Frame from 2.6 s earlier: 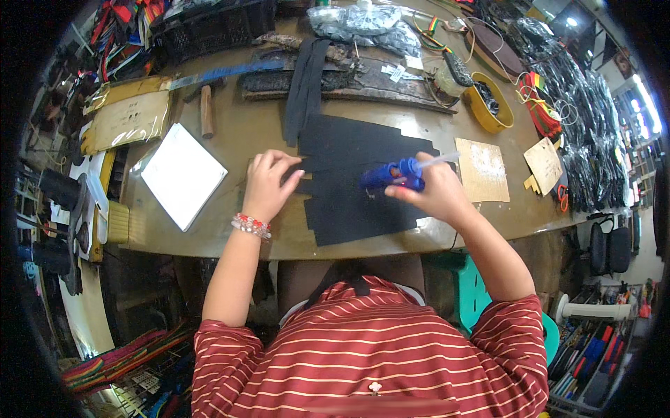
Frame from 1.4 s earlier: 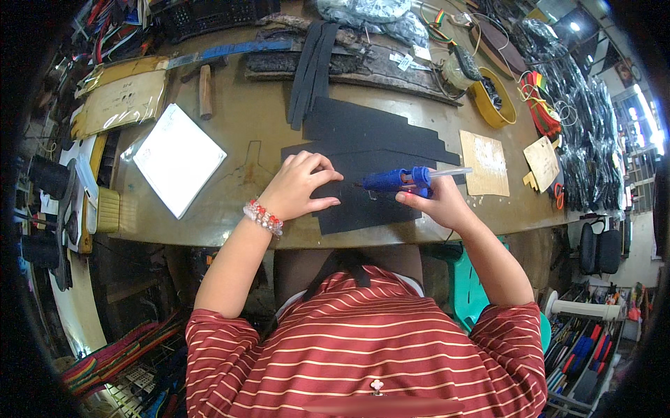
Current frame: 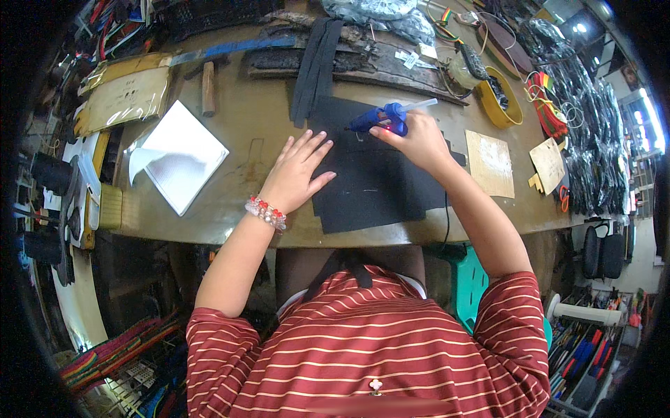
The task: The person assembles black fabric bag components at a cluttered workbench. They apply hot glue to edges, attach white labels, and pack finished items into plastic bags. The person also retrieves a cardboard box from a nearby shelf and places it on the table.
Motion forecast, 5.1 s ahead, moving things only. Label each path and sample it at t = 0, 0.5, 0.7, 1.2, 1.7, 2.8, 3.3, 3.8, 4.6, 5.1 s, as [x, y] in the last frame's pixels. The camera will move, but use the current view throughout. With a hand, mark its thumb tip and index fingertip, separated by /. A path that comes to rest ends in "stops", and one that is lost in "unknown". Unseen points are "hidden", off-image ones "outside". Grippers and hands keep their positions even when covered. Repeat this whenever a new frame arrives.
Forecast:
blue hot glue gun: [382, 119] [393, 119] [360, 133] [508, 168] stops
small white label: hidden hidden hidden hidden hidden hidden hidden [428, 50] [374, 122] [352, 133]
left hand: [332, 175]/[329, 142] [331, 175]/[328, 143] [327, 176]/[326, 143] [325, 179]/[324, 147] [329, 181]/[326, 151] [348, 191]/[338, 192] [342, 198]/[341, 189] [331, 212]/[346, 203] [368, 118]/[367, 120] [341, 127]/[333, 126]
right hand: [373, 133]/[395, 129] [385, 135]/[415, 130] [380, 149]/[391, 136] [499, 177]/[510, 185] [397, 65]/[414, 70] [372, 187]/[378, 185] [371, 194]/[371, 183] [420, 64]/[419, 60] [388, 120]/[382, 122] [364, 131]/[371, 135]

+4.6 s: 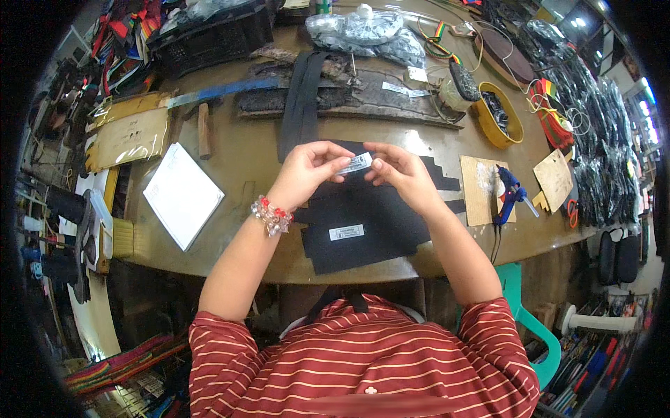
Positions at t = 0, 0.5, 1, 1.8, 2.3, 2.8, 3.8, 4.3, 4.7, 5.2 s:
blue hot glue gun: [510, 190] [510, 190] [510, 190] [510, 190] [510, 190] [510, 190] [381, 231] [382, 195] [366, 165] [455, 139]
bunch of black fabric strips: [361, 211] [361, 211] [361, 211] [381, 218] [391, 212] [368, 148] [199, 192] stops
small white label: [347, 232] [347, 232] [347, 232] [347, 232] [352, 243] [287, 239] [183, 227] stops
small white label: [355, 163] [341, 170] [341, 172] [339, 172] [339, 172] hidden hidden hidden hidden hidden
left hand: [349, 159]/[350, 160] [331, 164]/[323, 163] [325, 170]/[326, 162] [356, 240]/[354, 226] [377, 236]/[372, 220] [349, 169]/[345, 144] [326, 233]/[323, 194] stops
right hand: [370, 159]/[366, 160] [353, 167]/[362, 169] [355, 171]/[355, 164] [446, 218]/[453, 204] [453, 235]/[457, 226] [466, 230]/[482, 222] [376, 244]/[398, 228] [377, 215]/[398, 198] [367, 180]/[394, 172] [440, 153]/[447, 145]

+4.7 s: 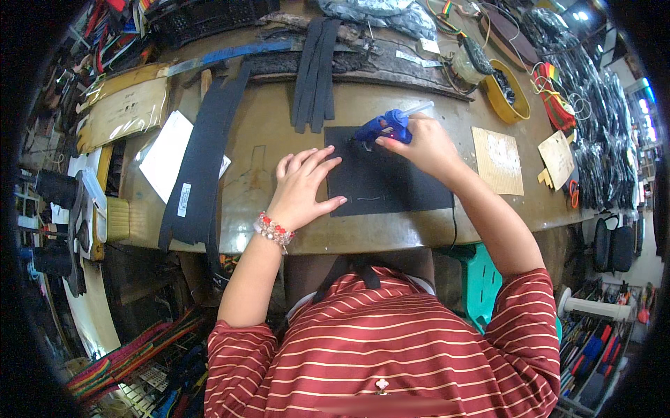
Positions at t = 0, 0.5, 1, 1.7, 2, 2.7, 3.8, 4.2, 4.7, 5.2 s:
blue hot glue gun: [385, 127] [473, 106] [520, 166] stops
small white label: [407, 56] [407, 56] [407, 56] [407, 56] [407, 56] [390, 166] [364, 200] stops
small white label: [430, 63] [430, 63] [430, 63] [430, 63] [430, 63] [430, 63] [430, 63] [410, 56] [370, 126] [361, 136]
left hand: [340, 202]/[336, 161] [338, 197]/[335, 160] outside [337, 370]/[328, 327] [319, 253]/[308, 222] [381, 179]/[380, 165] [348, 200]/[338, 190] [350, 200]/[340, 192] [360, 120]/[363, 118] [350, 135]/[340, 132]
right hand: [384, 145]/[409, 139] [457, 121]/[463, 114] [508, 178]/[526, 185] [508, 197]/[524, 198] [449, 95]/[446, 90] [399, 163]/[407, 162] [384, 223]/[375, 204] [415, 59]/[417, 57] [382, 133]/[381, 128] [370, 137]/[374, 134]

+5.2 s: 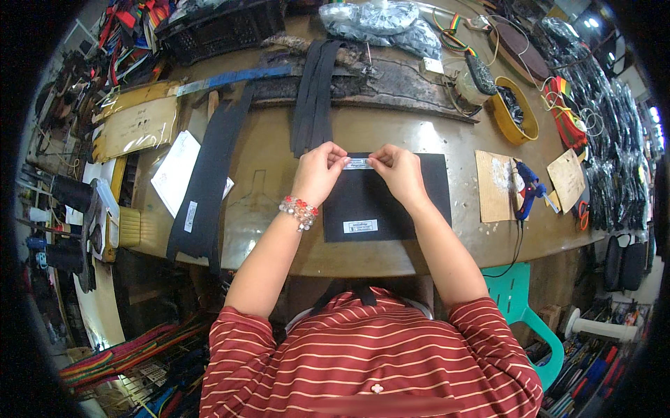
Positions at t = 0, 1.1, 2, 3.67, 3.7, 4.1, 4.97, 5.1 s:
black rectangular fabric panel: [377, 199] [372, 199] [72, 278] hidden hidden hidden hidden hidden
small white label: [360, 226] [359, 237] [121, 290] hidden hidden hidden hidden hidden
clear plastic bag of labels: [387, 18] [387, 18] [387, 18] [387, 18] [387, 18] [381, 21] [393, 185] [396, 185]
left hand: [349, 160]/[341, 157] [357, 168]/[353, 151] [104, 295]/[98, 294] [269, 140]/[265, 130] [272, 136]/[270, 128] [259, 143]/[261, 142] [349, 187]/[349, 169] [361, 169]/[366, 160]
right hand: [370, 161]/[375, 159] [488, 139]/[483, 130] [473, 153]/[467, 146] [448, 139]/[448, 130] [447, 129]/[448, 120] [392, 25]/[395, 39] [479, 201]/[475, 204] [464, 181]/[461, 186]

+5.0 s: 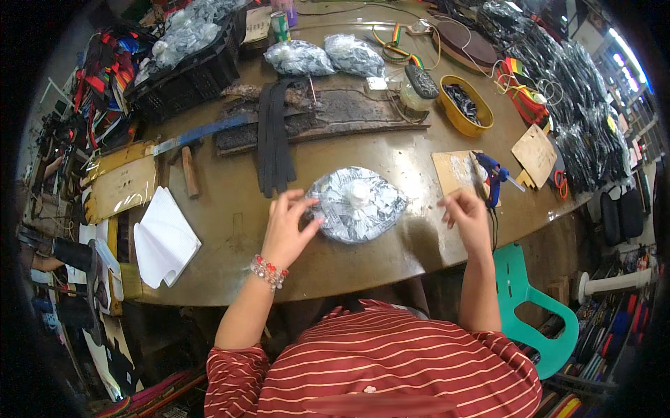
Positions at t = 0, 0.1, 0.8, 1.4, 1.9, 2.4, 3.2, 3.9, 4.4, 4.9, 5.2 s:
clear plastic bag of labels: [356, 205] [359, 205] [341, 196] [349, 207] [349, 204] [348, 212] [356, 223] [358, 223] [347, 239] [358, 241] [348, 228]
wooden-handled hammer: [189, 169] [189, 169] [189, 169] [189, 169] [189, 169] [189, 169] [189, 169] [180, 172] [178, 186] stops
left hand: [317, 215]/[314, 199] [323, 197]/[326, 188] [369, 217]/[363, 215] [314, 177]/[341, 191] [353, 216]/[346, 203] [355, 219]/[362, 222] [168, 279]/[154, 270] [182, 189]/[172, 194] [355, 246]/[345, 234] [351, 255]/[363, 252] [307, 239]/[315, 232]
right hand: [442, 200]/[438, 205] [420, 186]/[420, 191] [353, 200]/[365, 188] [351, 206]/[355, 189] [358, 210]/[361, 207] [368, 202]/[370, 204] [398, 191]/[388, 199] [389, 196]/[384, 202] [371, 252]/[377, 199] [398, 212]/[385, 219] [390, 226]/[392, 215]

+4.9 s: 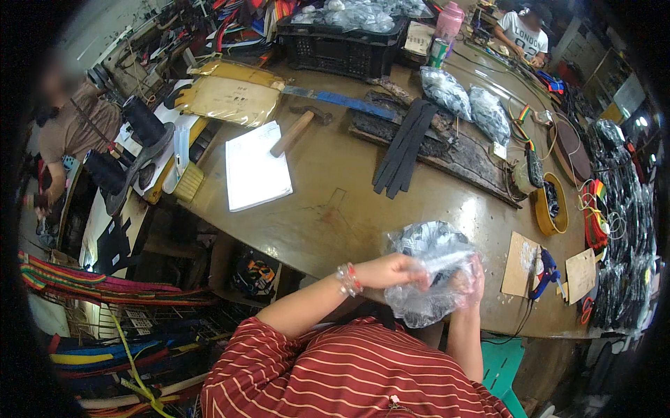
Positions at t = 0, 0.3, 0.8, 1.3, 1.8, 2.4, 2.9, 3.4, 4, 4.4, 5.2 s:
clear plastic bag of labels: [431, 270] [424, 254] [437, 250] [437, 258] [434, 258] [429, 261] [425, 276] [426, 256] stops
long white label ribbon: hidden hidden hidden hidden hidden hidden [502, 245] [358, 124] [436, 170] [293, 146] [416, 171]
left hand: [424, 278]/[430, 280] [389, 245]/[395, 242] [393, 235]/[394, 217] [412, 270]/[424, 246] [422, 253]/[423, 250] [438, 257]/[429, 245] [522, 198]/[518, 193] [256, 35]/[266, 32] [347, 34]/[357, 34] [150, 67]/[156, 63] [469, 137]/[465, 135]
right hand: [472, 263]/[459, 263] [457, 271]/[460, 264] [481, 257]/[486, 248] [445, 265]/[444, 252] [436, 271]/[440, 250] [436, 267]/[444, 264] [450, 263]/[457, 244] [462, 278]/[464, 266] [439, 283]/[436, 275] [450, 267]/[450, 259] [480, 141]/[478, 145]

